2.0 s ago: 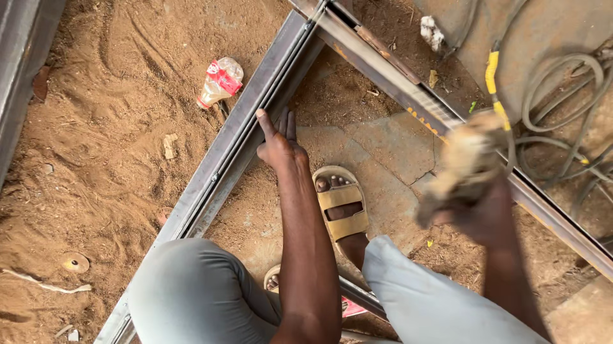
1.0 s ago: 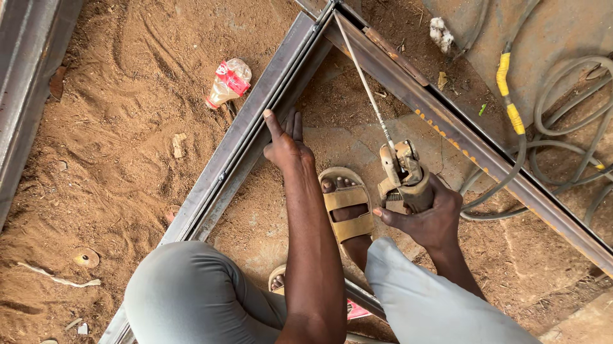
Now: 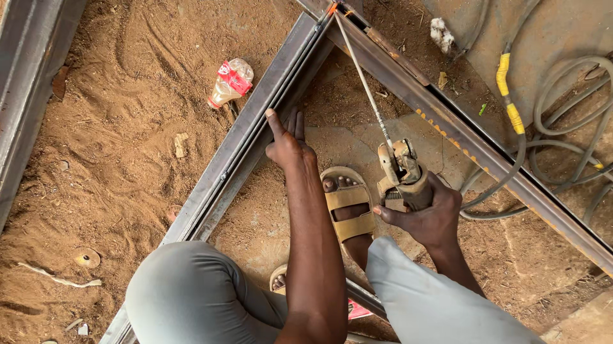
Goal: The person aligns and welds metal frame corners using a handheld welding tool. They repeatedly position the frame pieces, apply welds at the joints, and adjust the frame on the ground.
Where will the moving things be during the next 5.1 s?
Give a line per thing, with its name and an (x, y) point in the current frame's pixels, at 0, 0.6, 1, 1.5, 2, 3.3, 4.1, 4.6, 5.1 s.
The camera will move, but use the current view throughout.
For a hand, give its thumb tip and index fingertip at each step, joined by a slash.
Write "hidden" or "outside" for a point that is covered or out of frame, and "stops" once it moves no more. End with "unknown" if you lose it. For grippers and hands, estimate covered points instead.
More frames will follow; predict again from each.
welding electrode holder with rod: (408, 180) (412, 178) (418, 173) (423, 176) (418, 163) (360, 134) (198, 133) (200, 123) (93, 128)
left hand: (268, 109)/(282, 114) (270, 107)/(282, 117) (275, 106)/(276, 115) (274, 107)/(290, 110) (275, 96)/(291, 110) (244, 172)/(254, 173) outside outside outside
right hand: (376, 208)/(409, 185) (381, 208)/(406, 188) (384, 202)/(416, 184) (385, 200)/(415, 168) (385, 195)/(411, 167) (371, 183)/(381, 99) (227, 131)/(201, 112) (227, 112)/(199, 103) (121, 123)/(112, 102)

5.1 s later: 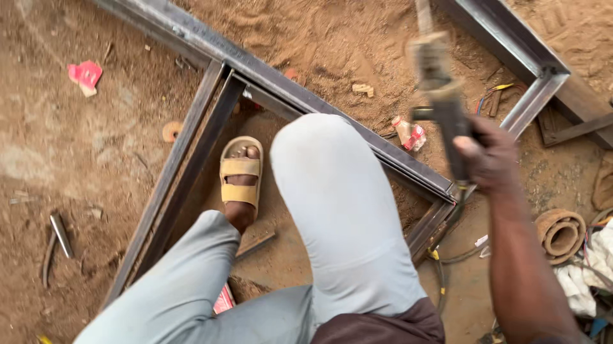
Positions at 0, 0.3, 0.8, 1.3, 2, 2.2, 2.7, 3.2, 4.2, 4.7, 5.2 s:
welding electrode holder with rod: (444, 107) (432, 95) (364, 63) (370, 62) stops
left hand: (5, 153)/(2, 155) (130, 146)/(118, 136) (207, 143)/(190, 138) (272, 112)/(270, 111) (274, 106)/(273, 110) (274, 105)/(273, 111) (277, 106)/(276, 111) (267, 95)/(277, 106) (268, 100)/(272, 111) (268, 98)/(268, 106) (272, 99)/(273, 106)
right hand: (458, 138)/(454, 117) (439, 120)/(452, 90) (365, 88)/(370, 60) (320, 136)/(312, 115) (282, 116)/(274, 90) (284, 116)/(280, 93) (290, 117)/(285, 96) (293, 116)/(290, 96) (291, 117)/(292, 101) (289, 115)/(288, 97) (286, 113)/(286, 95)

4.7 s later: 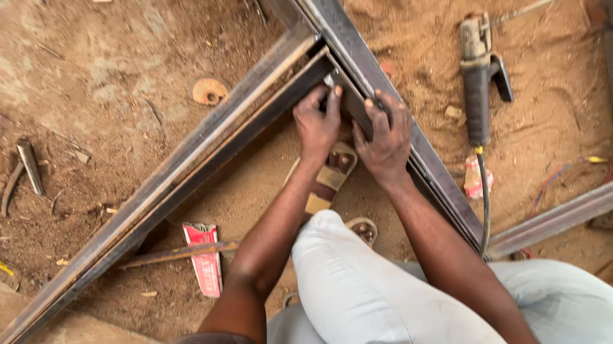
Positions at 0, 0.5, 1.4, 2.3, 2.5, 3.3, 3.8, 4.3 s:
left hand: (337, 88)/(332, 95) (339, 88)/(335, 95) (347, 85)/(333, 83) (347, 84)/(343, 86) (346, 87)/(339, 90) (328, 124)/(318, 76) (331, 129)/(310, 86) (273, 119)/(254, 106)
right hand: (355, 118)/(369, 103) (353, 115)/(367, 98) (349, 113)/(386, 44) (345, 111)/(386, 43) (342, 112)/(385, 36) (341, 117)/(383, 45) (341, 125)/(376, 56) (340, 117)/(386, 42)

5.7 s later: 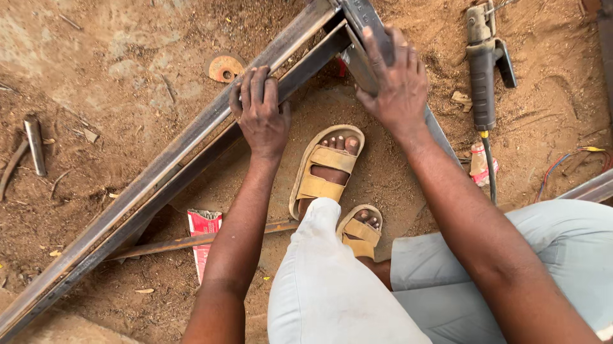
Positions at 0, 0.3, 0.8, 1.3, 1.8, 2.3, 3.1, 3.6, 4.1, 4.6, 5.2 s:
left hand: (278, 98)/(274, 77) (281, 95)/(274, 77) (277, 93)/(271, 72) (271, 87)/(272, 75) (278, 93)/(274, 81) (298, 92)/(287, 90) (356, 66)/(354, 72) (355, 71)/(353, 78) (352, 74)/(352, 82) (309, 90)/(299, 72) (279, 92)/(282, 75)
right hand: (350, 85)/(360, 9) (344, 81)/(328, 33) (347, 75)/(332, 28) (348, 72)/(332, 27) (352, 70)/(334, 30) (350, 73)/(337, 29) (351, 59)/(354, 15) (356, 63)/(356, 19) (352, 66)/(357, 24) (354, 80)/(359, 26) (353, 76)/(359, 25)

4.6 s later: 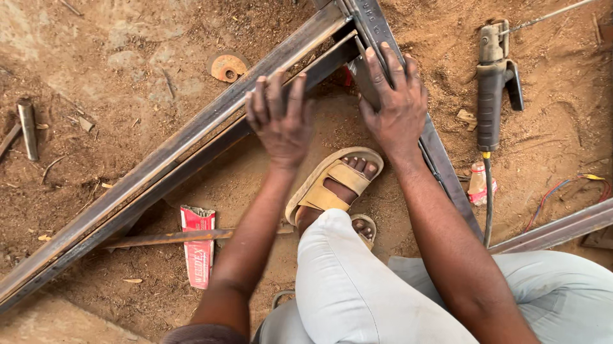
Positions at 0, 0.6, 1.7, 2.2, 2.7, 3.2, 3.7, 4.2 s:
welding electrode holder with rod: (491, 86) (491, 86) (491, 86) (491, 86) (491, 86) (491, 86) (494, 80) (547, 168)
left hand: (311, 97)/(302, 78) (281, 95)/(285, 79) (276, 95)/(282, 78) (277, 94)/(282, 75) (369, 117)/(366, 98) (374, 126)/(365, 97) (377, 132)/(365, 96) (379, 135)/(367, 96)
right hand: (358, 90)/(366, 38) (357, 87)/(367, 37) (348, 75)/(348, 14) (348, 78)/(347, 17) (350, 80)/(348, 20) (402, 69)/(431, 40) (471, 90)/(506, 86) (505, 192)/(544, 170)

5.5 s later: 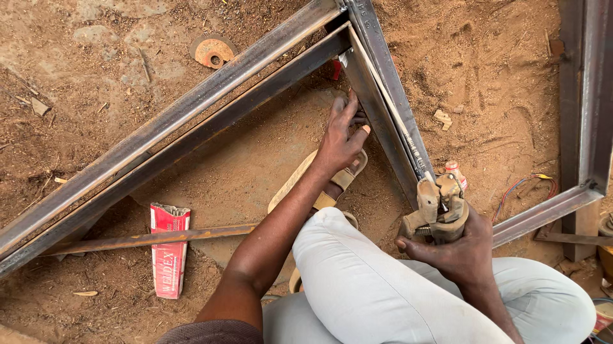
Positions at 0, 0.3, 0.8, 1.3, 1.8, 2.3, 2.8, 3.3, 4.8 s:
welding electrode holder with rod: (444, 214) (440, 208) (450, 210) (447, 210) (447, 208) (448, 207) (451, 206) (475, 152) (456, 133)
dark steel angle bar: (177, 150) (177, 150) (177, 150) (177, 150) (177, 150) (177, 150) (177, 150) (177, 150) (174, 165)
left hand: (365, 130)/(351, 92) (365, 130)/(351, 90) (366, 130)/(351, 88) (366, 129)/(352, 90) (366, 129)/(352, 90) (367, 131)/(352, 90) (370, 133)/(353, 94) (367, 132)/(351, 92) (248, 101)/(238, 98)
right hand: (403, 243)/(424, 211) (403, 241)/(423, 208) (406, 242)/(424, 215) (406, 242)/(427, 212) (405, 240)/(424, 211) (406, 242)/(421, 218) (408, 240)/(423, 223) (443, 168)/(480, 157) (269, 68)/(283, 63)

